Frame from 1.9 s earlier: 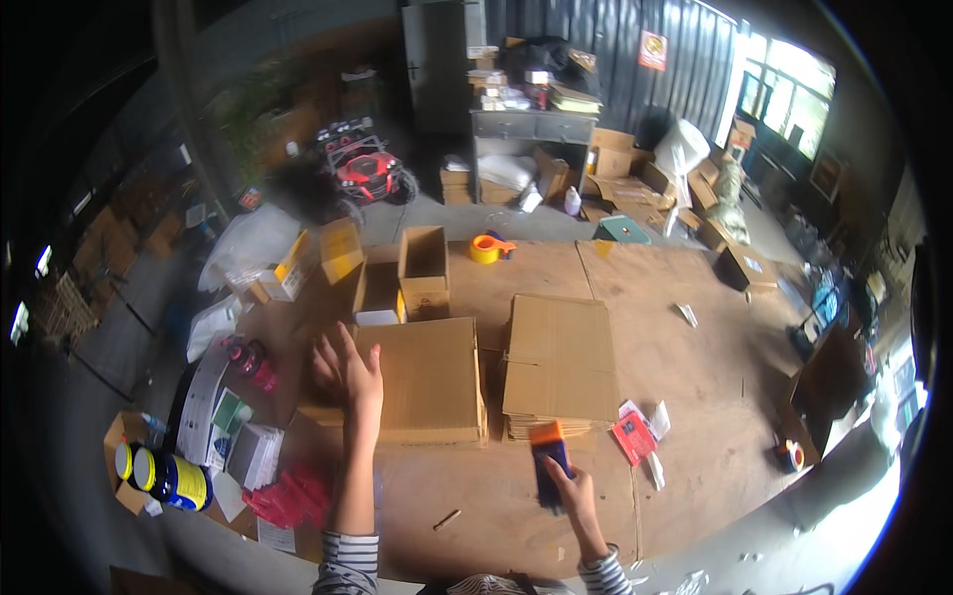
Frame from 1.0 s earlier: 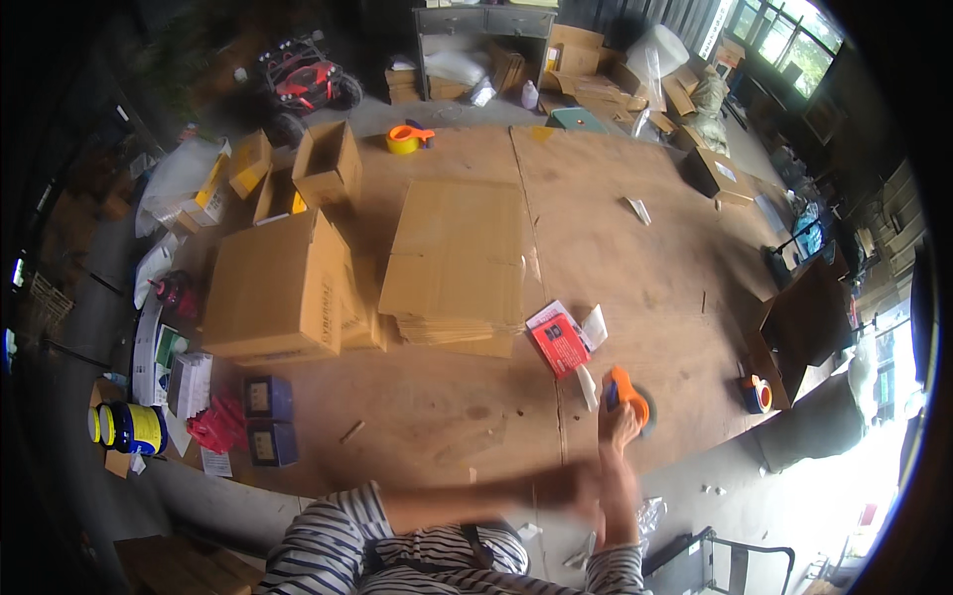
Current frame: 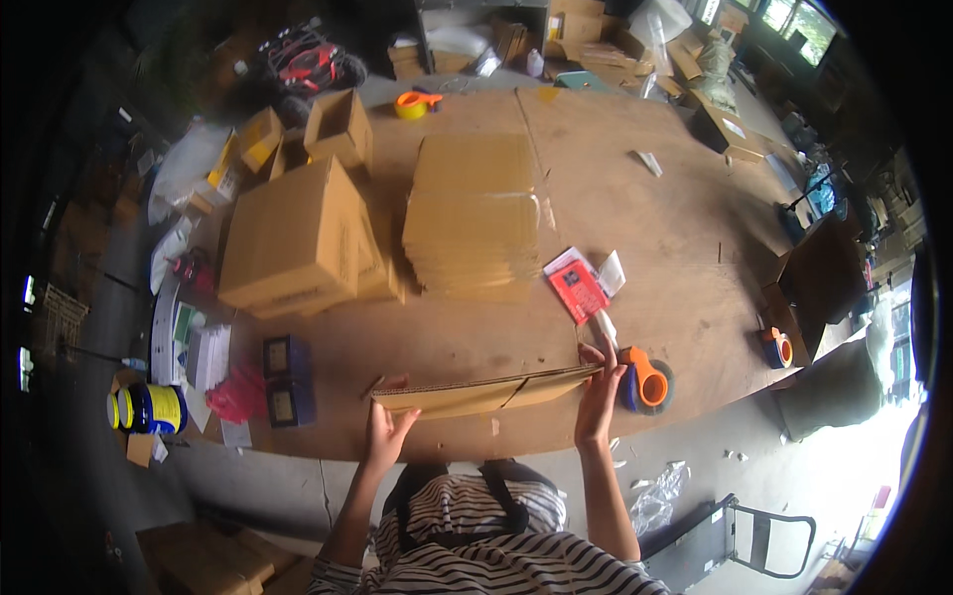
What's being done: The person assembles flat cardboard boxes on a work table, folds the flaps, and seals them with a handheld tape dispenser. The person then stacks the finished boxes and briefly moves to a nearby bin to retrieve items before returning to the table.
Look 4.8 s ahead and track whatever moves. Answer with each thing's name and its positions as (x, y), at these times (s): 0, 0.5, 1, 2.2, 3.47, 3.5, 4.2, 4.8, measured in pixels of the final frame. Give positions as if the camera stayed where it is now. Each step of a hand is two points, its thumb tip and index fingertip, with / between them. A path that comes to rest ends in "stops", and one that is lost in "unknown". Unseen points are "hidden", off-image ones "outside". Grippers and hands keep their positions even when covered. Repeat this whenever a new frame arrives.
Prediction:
orange and blue tape dispenser: (643, 381) (643, 381) (643, 381) (645, 377) (464, 455) (461, 456) (471, 457) (494, 468)
CYBERMAZ cardboard box: (484, 391) (469, 419) (462, 444) (471, 436) (430, 421) (430, 421) (485, 434) (468, 426)
left hand: (416, 412)/(399, 383) (400, 420)/(386, 405) (440, 499)/(432, 448) (426, 402)/(419, 391) (445, 432)/(454, 438) (437, 430)/(445, 433) (437, 406)/(430, 409) (448, 388)/(430, 355)
right hand: (617, 366)/(604, 337) (527, 411)/(589, 360) (480, 442)/(518, 399) (623, 380)/(659, 379) (496, 477)/(506, 472) (494, 476)/(505, 472) (499, 469)/(518, 473) (511, 483)/(538, 484)

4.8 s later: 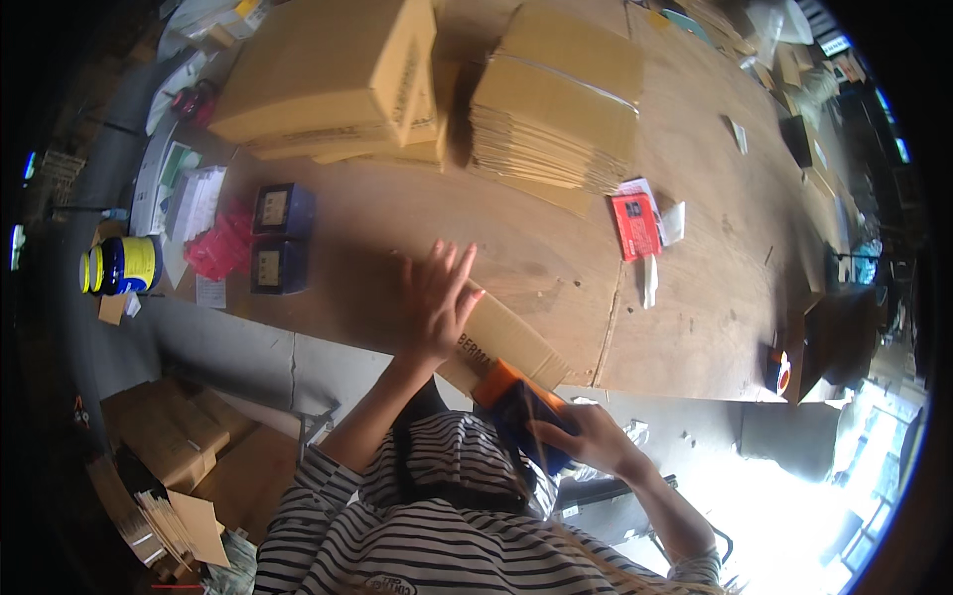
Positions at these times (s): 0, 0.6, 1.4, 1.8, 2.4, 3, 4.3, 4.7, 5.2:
orange and blue tape dispenser: (524, 412) (559, 404) (615, 369) (629, 360) (669, 351) (680, 338) stops
CYBERMAZ cardboard box: (491, 342) (494, 355) outside outside outside stops
strapped bundle of flat boxes: (557, 101) (557, 101) (557, 101) (557, 101) (569, 95) (569, 92) (578, 122) (565, 116) (592, 112)
right hand: (530, 428)/(549, 430) (527, 387)/(550, 404) (604, 357)/(610, 377) (621, 342)/(622, 365) (637, 343)/(671, 348) (606, 164)/(626, 145) (645, 175)/(650, 159) (648, 122)/(619, 126) (700, 126)/(680, 110)

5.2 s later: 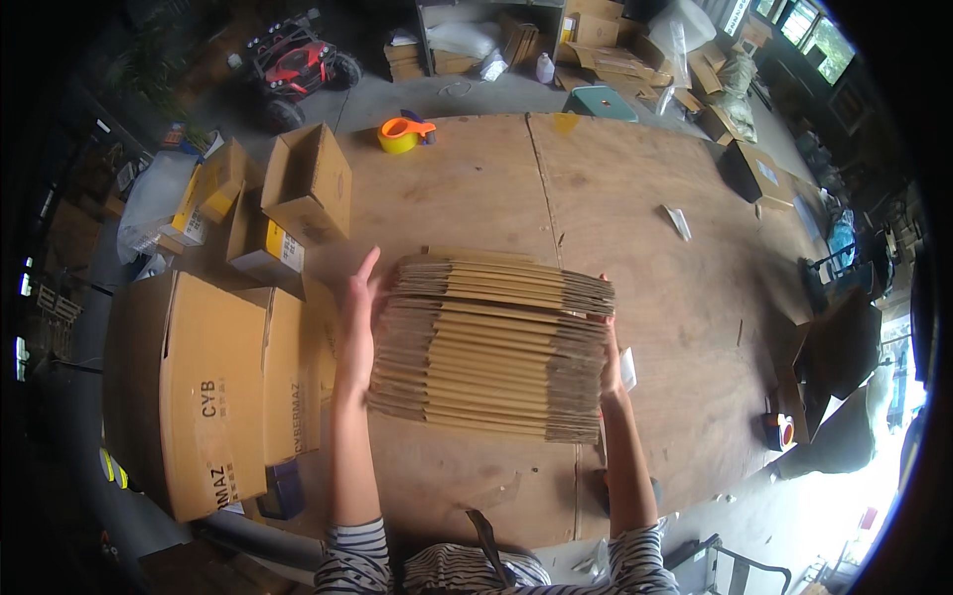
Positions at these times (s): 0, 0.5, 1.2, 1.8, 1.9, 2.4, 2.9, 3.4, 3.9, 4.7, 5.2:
CYBERMAZ cardboard box: hidden hidden hidden hidden hidden hidden hidden hidden hidden (388, 400) (469, 494)
strapped bundle of flat boxes: (491, 350) (492, 338) (480, 338) (536, 296) (525, 284) (515, 297) (518, 327) (504, 395) (513, 379) (572, 380) (575, 363)
small stack of flat boxes: hidden hidden hidden hidden hidden hidden hidden hidden hidden (380, 376) (469, 495)
small stack of flat boxes: (499, 278) (499, 258) (466, 256) (452, 334) stops
left hand: (353, 278)/(377, 253) (512, 402)/(553, 335) (521, 404)/(552, 327) (527, 354)/(572, 248) (530, 352)/(573, 246) (505, 367)/(563, 243) (571, 332)/(595, 160) (504, 304)/(486, 283) (540, 287)/(511, 236) (132, 504)/(85, 341) (389, 469)/(390, 464)
right hand: (612, 314)/(595, 283) (583, 278)/(584, 242) (548, 329)/(543, 247) (630, 327)/(651, 303) (602, 362)/(626, 322) (586, 409)/(612, 380) (645, 436)/(668, 424) (584, 410)/(571, 392) (459, 490)/(459, 479) (629, 361)/(632, 342) (566, 478)/(549, 469)

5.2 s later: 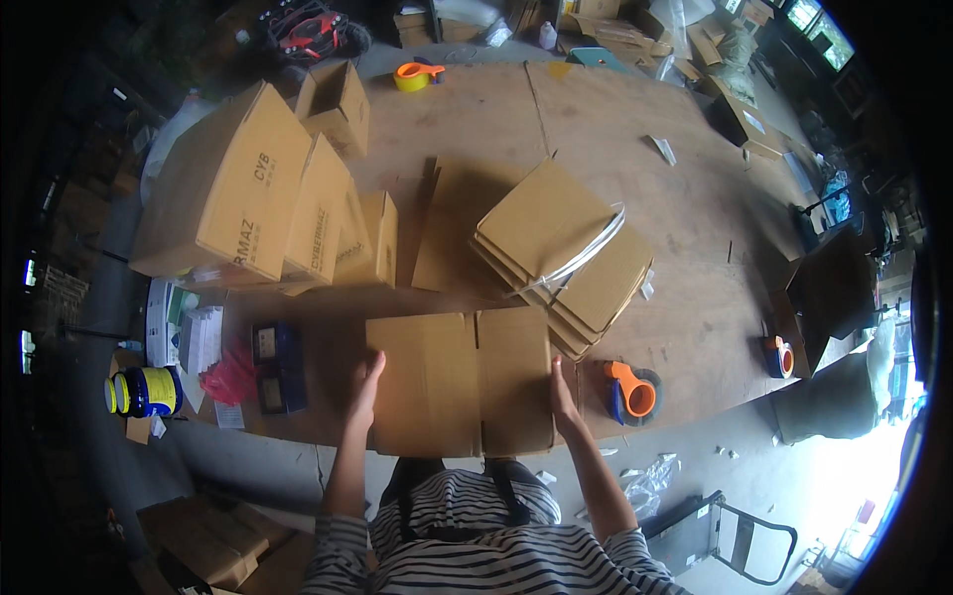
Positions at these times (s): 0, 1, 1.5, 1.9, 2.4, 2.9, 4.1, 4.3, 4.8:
CYBERMAZ cardboard box: (313, 216) (313, 216) (313, 216) (313, 216) (313, 216) (313, 216) (315, 235) stops
CYBERMAZ cardboard box: (462, 381) (448, 415) (444, 434) (476, 457) (470, 436) (473, 436) (475, 409) stops
small stack of flat boxes: (462, 384) (444, 359) stops
left hand: (383, 356)/(384, 357) (351, 421)/(351, 409) (369, 437)/(361, 405) (447, 526)/(442, 459) (444, 441)/(395, 400) (428, 421)/(407, 396) (320, 283)/(278, 289) (315, 279)/(275, 292) (314, 249)/(270, 294)
right hand: (556, 359)/(540, 361) (553, 390)/(568, 376) (525, 444)/(545, 388) (495, 449)/(551, 390) (554, 401)/(522, 403) (510, 425)/(503, 391) (328, 146)/(335, 147) (326, 157)/(327, 153) (315, 170)/(328, 166)

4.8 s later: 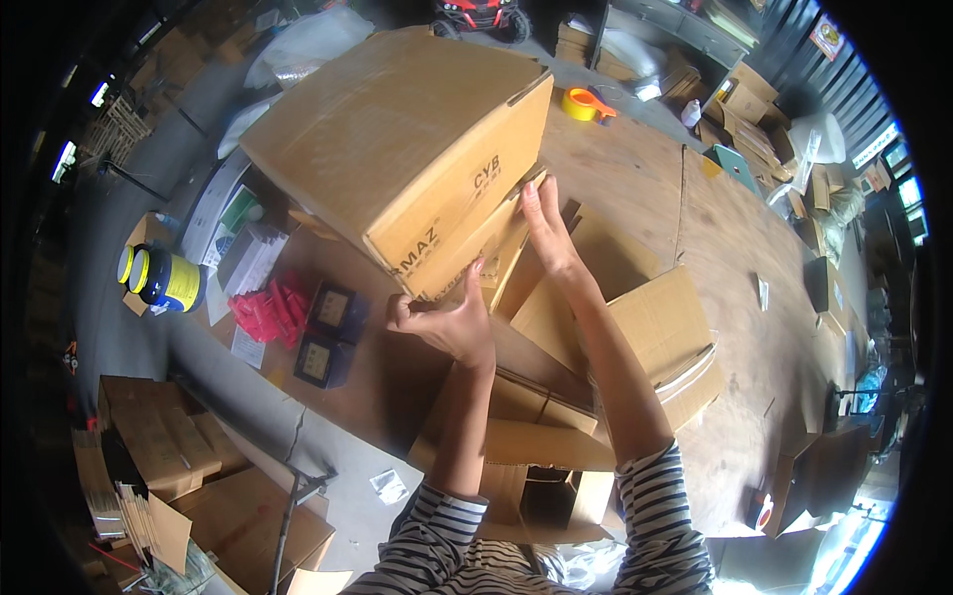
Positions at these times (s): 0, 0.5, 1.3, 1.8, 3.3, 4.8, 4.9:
orange and blue tape dispenser: (643, 504) (643, 504) (643, 504) (643, 504) (545, 551) (624, 571) (625, 570)
CYBERMAZ cardboard box: (405, 149) (416, 174) stops
CYBERMAZ cardboard box: (539, 479) (539, 479) (527, 498) (526, 495) (477, 474) (531, 494) (531, 496)
left hand: (474, 261)/(407, 286) (430, 404)/(409, 376) (491, 478)/(471, 436) (485, 455)/(479, 422) (520, 517)/(524, 515) (517, 439)/(509, 399) (519, 438)/(511, 399)
right hand: (523, 183)/(522, 176) (590, 323)/(596, 281) (599, 527)/(587, 493) (600, 486)/(611, 461) (550, 571)/(553, 544) (607, 572)/(618, 573) (609, 566)/(622, 570)

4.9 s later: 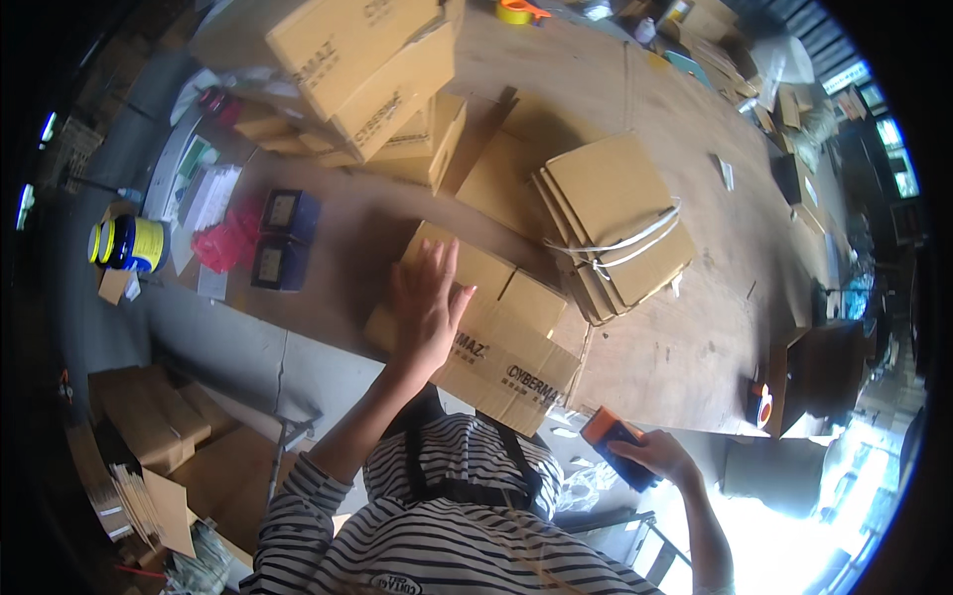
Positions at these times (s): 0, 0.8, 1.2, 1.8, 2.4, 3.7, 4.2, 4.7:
orange and blue tape dispenser: (619, 449) (561, 395) (576, 387) (568, 397) (565, 354) (574, 322) (557, 315) (557, 315)
CYBERMAZ cardboard box: (387, 97) (387, 97) (387, 97) (387, 97) (387, 97) (387, 97) (327, 189) (322, 180)
CYBERMAZ cardboard box: (343, 42) (343, 42) (343, 42) (343, 42) (343, 42) (347, 255) (333, 274) (304, 260)
CYBERMAZ cardboard box: (496, 361) (465, 362) outside outside outside outside (351, 354) (426, 352)
small stack of flat boxes: (491, 283) (491, 283) (491, 283) (491, 283) (474, 323) (459, 268) stops
left hand: (468, 288)/(452, 242) (452, 438)/(538, 417) unknown
right hand: (601, 447)/(618, 456) (545, 385)/(568, 393) (574, 374)/(573, 394) (568, 382)/(557, 401) (558, 347)/(557, 356) (534, 350)/(570, 315) (433, 334)/(421, 317) (420, 351)/(419, 340)

